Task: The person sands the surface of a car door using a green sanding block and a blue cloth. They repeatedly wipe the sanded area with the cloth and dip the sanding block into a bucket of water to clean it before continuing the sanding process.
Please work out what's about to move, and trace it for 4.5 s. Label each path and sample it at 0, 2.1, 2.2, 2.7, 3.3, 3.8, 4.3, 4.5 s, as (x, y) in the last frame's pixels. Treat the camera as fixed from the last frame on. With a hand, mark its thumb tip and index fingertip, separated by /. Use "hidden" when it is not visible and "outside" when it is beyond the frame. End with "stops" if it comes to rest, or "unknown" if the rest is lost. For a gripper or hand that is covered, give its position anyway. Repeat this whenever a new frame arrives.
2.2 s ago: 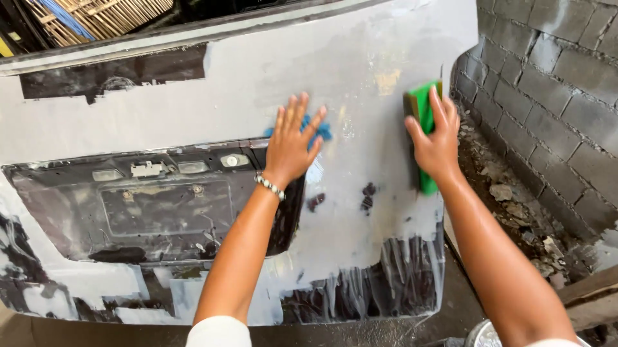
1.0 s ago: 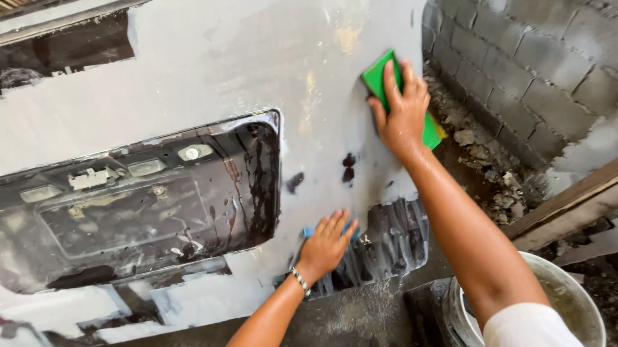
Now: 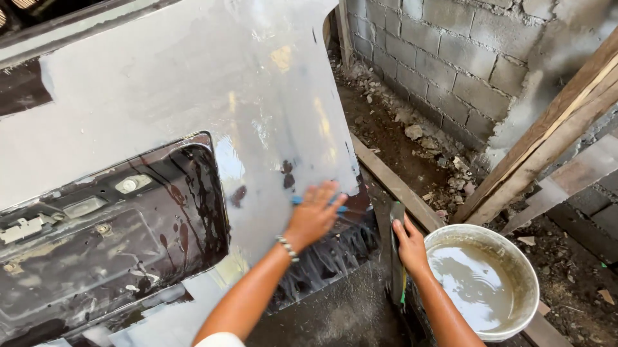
green sanding block: (398, 253) hidden (488, 279) (352, 198) (354, 210) (329, 219) (345, 208) (336, 212)
blue cloth: (319, 203) (476, 258) (458, 230) (296, 117) (310, 116) stops
left hand: (334, 211)/(342, 191) (481, 269)/(479, 259) (461, 241)/(460, 235) (303, 139)/(315, 118) (314, 139)/(324, 117) (314, 137)/(325, 116) stops

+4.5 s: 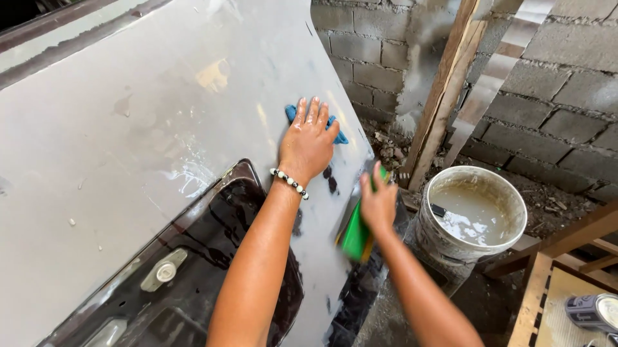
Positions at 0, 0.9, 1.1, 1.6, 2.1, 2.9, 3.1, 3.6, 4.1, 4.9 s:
green sanding block: (364, 213) (368, 209) (369, 199) (356, 217) (384, 195) (370, 201) (349, 216) (352, 209) (357, 151) (327, 51)
blue cloth: (317, 124) (318, 130) (319, 129) (321, 153) (314, 182) (311, 182) (310, 183) (306, 161) (288, 122) (295, 115)
left hand: (329, 143)/(331, 122) (329, 142)/(333, 128) (329, 147)/(333, 135) (330, 177)/(331, 158) (312, 207)/(314, 191) (312, 208)/(312, 190) (312, 207)/(313, 189) (310, 185)/(309, 156) (301, 144)/(293, 112) (311, 135)/(291, 107)
right hand: (364, 176)/(379, 164) (360, 176)/(375, 162) (367, 162)/(383, 151) (356, 178)/(371, 162) (372, 165)/(386, 153) (360, 173)/(375, 158) (346, 180)/(360, 160) (337, 182)/(345, 155) (333, 153)/(327, 129) (300, 60)/(293, 26)

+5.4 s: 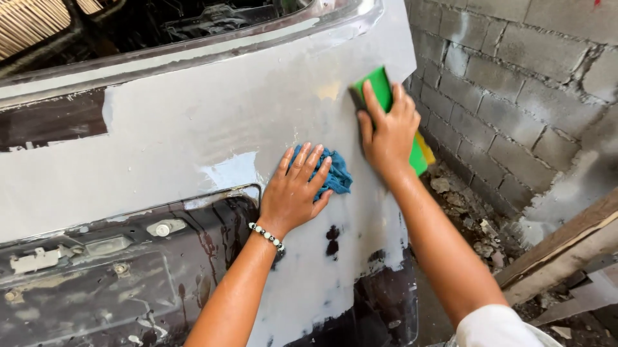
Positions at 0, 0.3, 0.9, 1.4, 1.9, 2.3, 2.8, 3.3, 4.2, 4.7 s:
green sanding block: (392, 122) (405, 176) (413, 143) (415, 159) (387, 152) (384, 152) (380, 137) (374, 132) (365, 184) (367, 174)
blue cloth: (325, 171) (326, 171) (324, 170) (327, 174) (315, 184) (310, 200) (308, 201) stops
left hand: (330, 191)/(330, 159) (330, 191)/(329, 160) (329, 191)/(328, 159) (327, 190)/(321, 169) (316, 204)/(317, 180) (309, 220)/(311, 194) (309, 224)/(308, 196) stops
right hand: (363, 120)/(368, 90) (376, 168)/(382, 142) (389, 135)/(397, 109) (388, 151)/(398, 126) (359, 143)/(368, 118) (359, 134)/(370, 108) (355, 118)/(369, 93) (352, 108)/(368, 83) (344, 165)/(356, 141) (346, 154)/(356, 130)

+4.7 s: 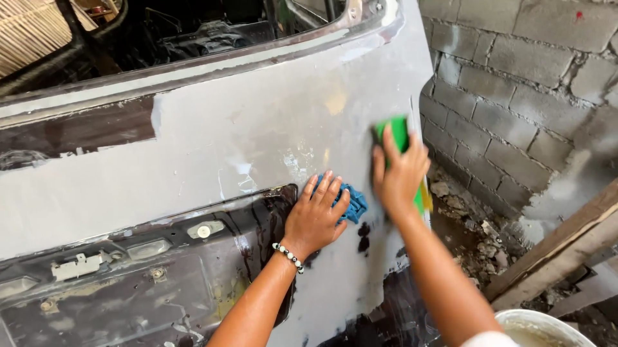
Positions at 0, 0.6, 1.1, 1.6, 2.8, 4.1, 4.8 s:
green sanding block: (401, 168) (414, 149) (420, 161) (416, 168) (403, 173) (365, 233) (327, 230)
blue cloth: (344, 200) (346, 200) (344, 201) (346, 201) (347, 206) (312, 312) (286, 309)
left hand: (346, 220)/(347, 191) (346, 219)/(347, 191) (347, 217)/(348, 190) (349, 217)/(349, 190) (347, 223)/(347, 195) (312, 331)/(314, 305) (289, 318)/(288, 302)
right hand: (379, 150)/(389, 127) (390, 136)/(402, 112) (399, 144)/(413, 121) (395, 153)/(408, 130) (382, 152)/(397, 129) (344, 216)/(358, 193) (308, 210)/(320, 189)

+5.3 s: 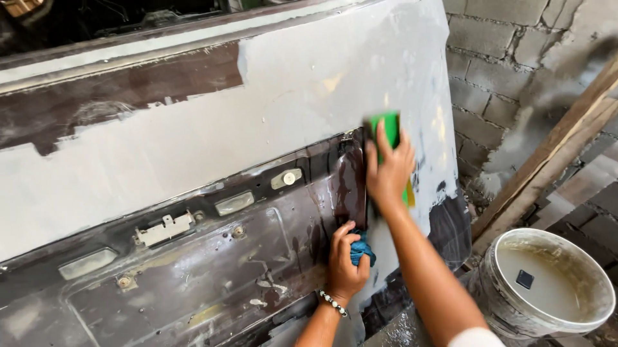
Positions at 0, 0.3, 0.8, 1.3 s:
green sanding block: (388, 163) (385, 183) (395, 195) (410, 155)
blue cloth: (359, 250) (354, 246) (359, 246) (361, 236)
left hand: (360, 250)/(357, 236) (355, 247)/(352, 234) (361, 248)/(357, 234) (366, 240)/(365, 227)
right hand: (367, 146)/(378, 123) (367, 172)/(376, 150) (374, 185)/(384, 162) (384, 172)/(418, 138)

